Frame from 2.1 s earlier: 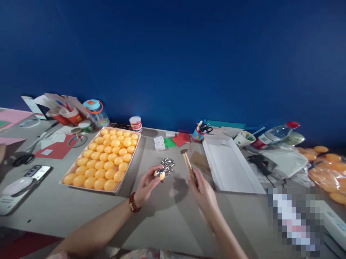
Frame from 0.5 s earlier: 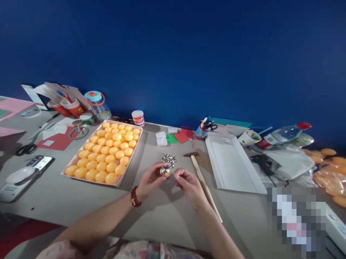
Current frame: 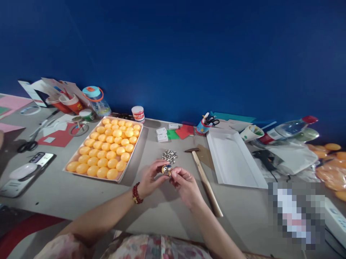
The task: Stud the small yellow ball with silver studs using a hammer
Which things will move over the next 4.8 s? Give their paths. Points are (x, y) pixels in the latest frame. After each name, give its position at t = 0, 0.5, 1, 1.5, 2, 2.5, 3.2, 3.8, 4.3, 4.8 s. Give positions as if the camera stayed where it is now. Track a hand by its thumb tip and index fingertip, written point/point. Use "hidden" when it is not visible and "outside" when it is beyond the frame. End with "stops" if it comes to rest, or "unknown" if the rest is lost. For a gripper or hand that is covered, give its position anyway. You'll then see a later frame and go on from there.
small yellow ball with silver studs: (167, 170) (166, 170) (166, 170) (166, 170) (167, 171) (168, 172) (165, 166) (162, 163) stops
wooden-handled hammer: (205, 180) (205, 180) (205, 180) (205, 180) (205, 180) (205, 180) (205, 178) (193, 194) stops
left hand: (167, 177)/(168, 164) (167, 177)/(168, 164) (168, 177)/(168, 164) (168, 177)/(168, 164) (169, 178)/(169, 165) (169, 179)/(170, 166) (166, 172)/(168, 161) (162, 165)/(164, 157) stops
right hand: (174, 173)/(174, 175) (173, 172)/(173, 174) (174, 172)/(173, 174) (173, 173)/(173, 174) (174, 173)/(173, 176) (174, 174)/(173, 176) (203, 173)/(201, 166) (190, 189)/(186, 190) (187, 189)/(183, 190) (186, 191)/(181, 189)

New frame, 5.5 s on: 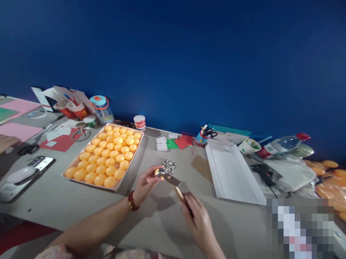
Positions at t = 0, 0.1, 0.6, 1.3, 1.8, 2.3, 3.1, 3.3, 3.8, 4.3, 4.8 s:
small yellow ball with silver studs: (160, 174) (160, 174) (161, 174) (162, 174) (161, 176) (160, 181) (163, 188) (164, 186) (167, 184) (167, 185) (169, 187)
wooden-handled hammer: (188, 208) (187, 208) (193, 203) (193, 206) (204, 197) (206, 198) (211, 205) stops
left hand: (160, 177)/(163, 167) (159, 176)/(162, 167) (159, 178)/(163, 166) (159, 179)/(163, 167) (159, 181)/(164, 169) (159, 184)/(164, 175) (161, 178)/(164, 183) (159, 175)/(166, 182) (167, 190)/(169, 178) (169, 194)/(172, 180) (169, 194)/(173, 181)
right hand: (183, 204)/(178, 201) (183, 204)/(178, 201) (188, 199)/(185, 202) (188, 201)/(184, 200) (199, 189)/(198, 186) (201, 188)/(201, 186) (162, 196)/(163, 182) (164, 193)/(166, 181) (173, 190)/(172, 179) (172, 187)/(169, 179) (175, 186)/(170, 182)

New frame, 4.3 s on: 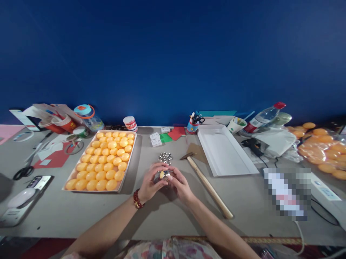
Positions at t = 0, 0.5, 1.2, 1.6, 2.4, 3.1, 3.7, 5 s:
small yellow ball with silver studs: (164, 175) (167, 177) (167, 179) (167, 180) (166, 177) (166, 174) (165, 176) (160, 168)
left hand: (167, 182)/(168, 169) (168, 183)/(169, 171) (168, 186)/(170, 172) (169, 186)/(171, 172) (168, 183)/(171, 171) (167, 180)/(169, 168) (168, 182)/(167, 171) (161, 173)/(160, 163)
right hand: (169, 176)/(167, 169) (172, 174)/(168, 172) (172, 174)/(169, 175) (171, 174)/(169, 175) (170, 175)/(167, 172) (170, 175)/(168, 170) (168, 175)/(165, 173) (171, 164)/(170, 164)

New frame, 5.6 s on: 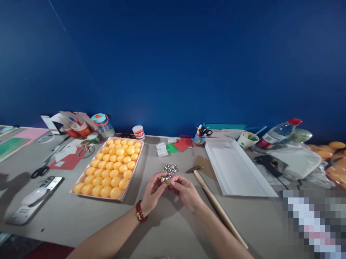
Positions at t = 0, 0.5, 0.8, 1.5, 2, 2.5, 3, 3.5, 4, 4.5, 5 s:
right hand: (173, 181)/(173, 182) (172, 179)/(173, 183) (172, 179)/(172, 183) (172, 179)/(171, 183) (171, 179)/(171, 183) (172, 179)/(171, 183) (172, 179)/(171, 183) (171, 180)/(171, 184) (171, 180)/(172, 183) (178, 179)/(177, 179) (208, 189)/(207, 189)

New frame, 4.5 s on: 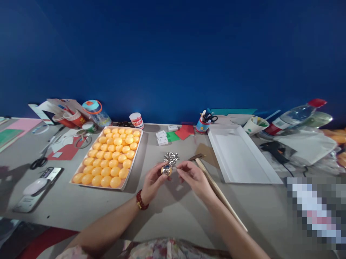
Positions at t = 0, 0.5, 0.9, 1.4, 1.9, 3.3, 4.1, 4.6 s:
wooden-handled hammer: (217, 190) (216, 186) (198, 199) (194, 199) (194, 199) (192, 200) (196, 200) (196, 201)
right hand: (179, 170)/(179, 170) (211, 179)/(209, 178) (197, 197)/(191, 190) (192, 197)/(185, 190) (192, 198)/(185, 191) (192, 199)/(185, 193) (195, 199)/(189, 194) (194, 198)/(188, 192)

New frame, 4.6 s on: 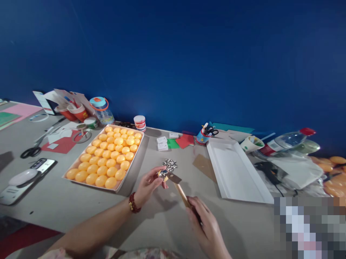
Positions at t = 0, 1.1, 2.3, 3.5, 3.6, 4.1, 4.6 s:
small yellow ball with silver studs: (163, 175) (163, 178) (167, 182) (166, 183) (166, 183) (159, 173) (165, 179)
wooden-handled hammer: (192, 212) (212, 200) stops
left hand: (161, 178)/(165, 168) (159, 174)/(168, 175) (163, 182)/(168, 175) (162, 182)/(168, 175) (162, 182)/(169, 176) (158, 172)/(163, 167) (164, 184)/(167, 173)
right hand: (191, 208)/(185, 201) (174, 190)/(174, 176) (167, 187)/(165, 175) (169, 188)/(166, 175) (169, 188)/(166, 175) (182, 174)/(179, 168) (175, 175)/(171, 175)

